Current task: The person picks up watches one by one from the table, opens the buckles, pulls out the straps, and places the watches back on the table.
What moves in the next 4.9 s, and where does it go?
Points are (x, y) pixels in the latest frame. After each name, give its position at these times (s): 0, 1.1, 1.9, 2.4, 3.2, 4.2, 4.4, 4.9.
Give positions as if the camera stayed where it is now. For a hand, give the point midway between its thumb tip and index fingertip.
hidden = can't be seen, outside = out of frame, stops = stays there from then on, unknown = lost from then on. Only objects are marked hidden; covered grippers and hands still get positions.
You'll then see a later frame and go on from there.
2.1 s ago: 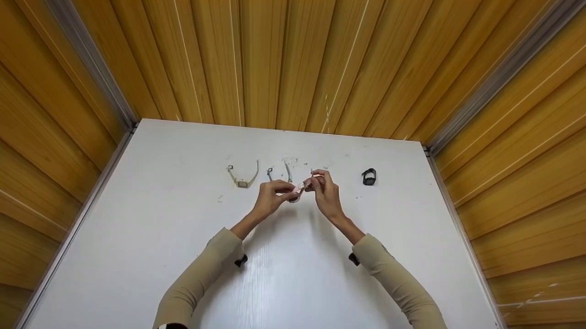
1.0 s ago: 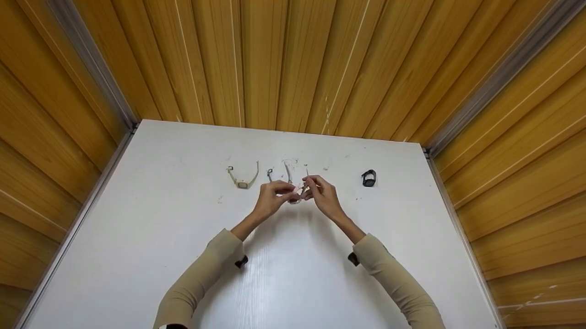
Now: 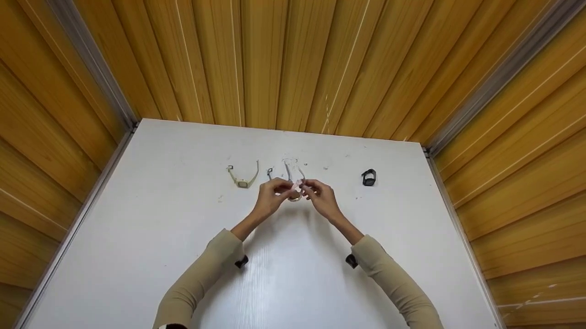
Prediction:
left hand: (300, 192) (301, 188) (303, 185) (304, 186) (301, 188) (302, 188) (303, 187) (296, 180)

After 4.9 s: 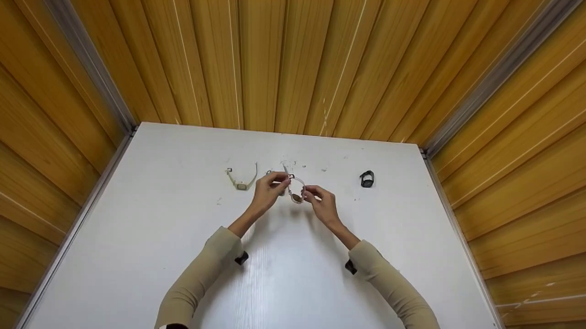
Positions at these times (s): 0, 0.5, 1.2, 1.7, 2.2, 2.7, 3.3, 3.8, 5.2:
pink wristwatch: (296, 196) (296, 196) (299, 197) (305, 193) (308, 187) (310, 192) stops
left hand: (295, 181) (293, 180) (291, 180) (299, 177) (305, 168) (304, 175) (303, 177) (302, 174) (361, 186)
right hand: (309, 193) (311, 190) (318, 185) (325, 179) (326, 176) (323, 184) (323, 186) (329, 187) (385, 181)

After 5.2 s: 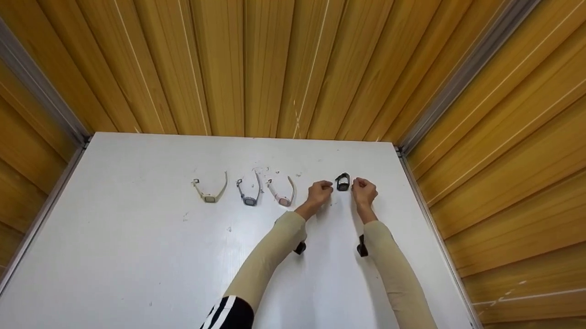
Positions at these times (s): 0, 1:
right hand: (360, 183) (347, 190)

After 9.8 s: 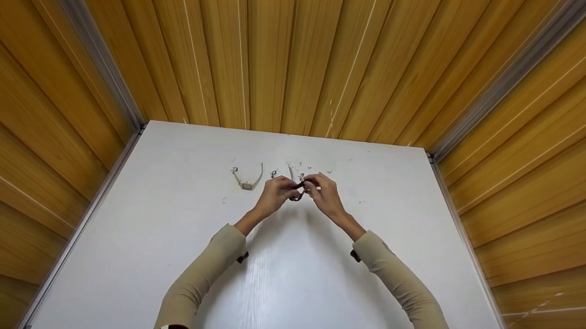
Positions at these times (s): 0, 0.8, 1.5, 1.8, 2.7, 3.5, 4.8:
right hand: (308, 184) (306, 182) (313, 177) (316, 174) (308, 184) (306, 180) (313, 176)

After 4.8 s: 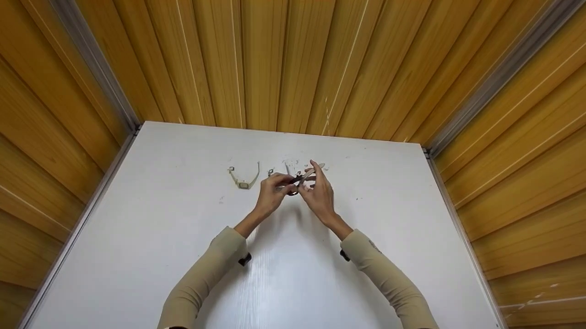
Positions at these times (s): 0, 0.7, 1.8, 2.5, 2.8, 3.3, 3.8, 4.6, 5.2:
right hand: (309, 174) (311, 177) (305, 184) stops

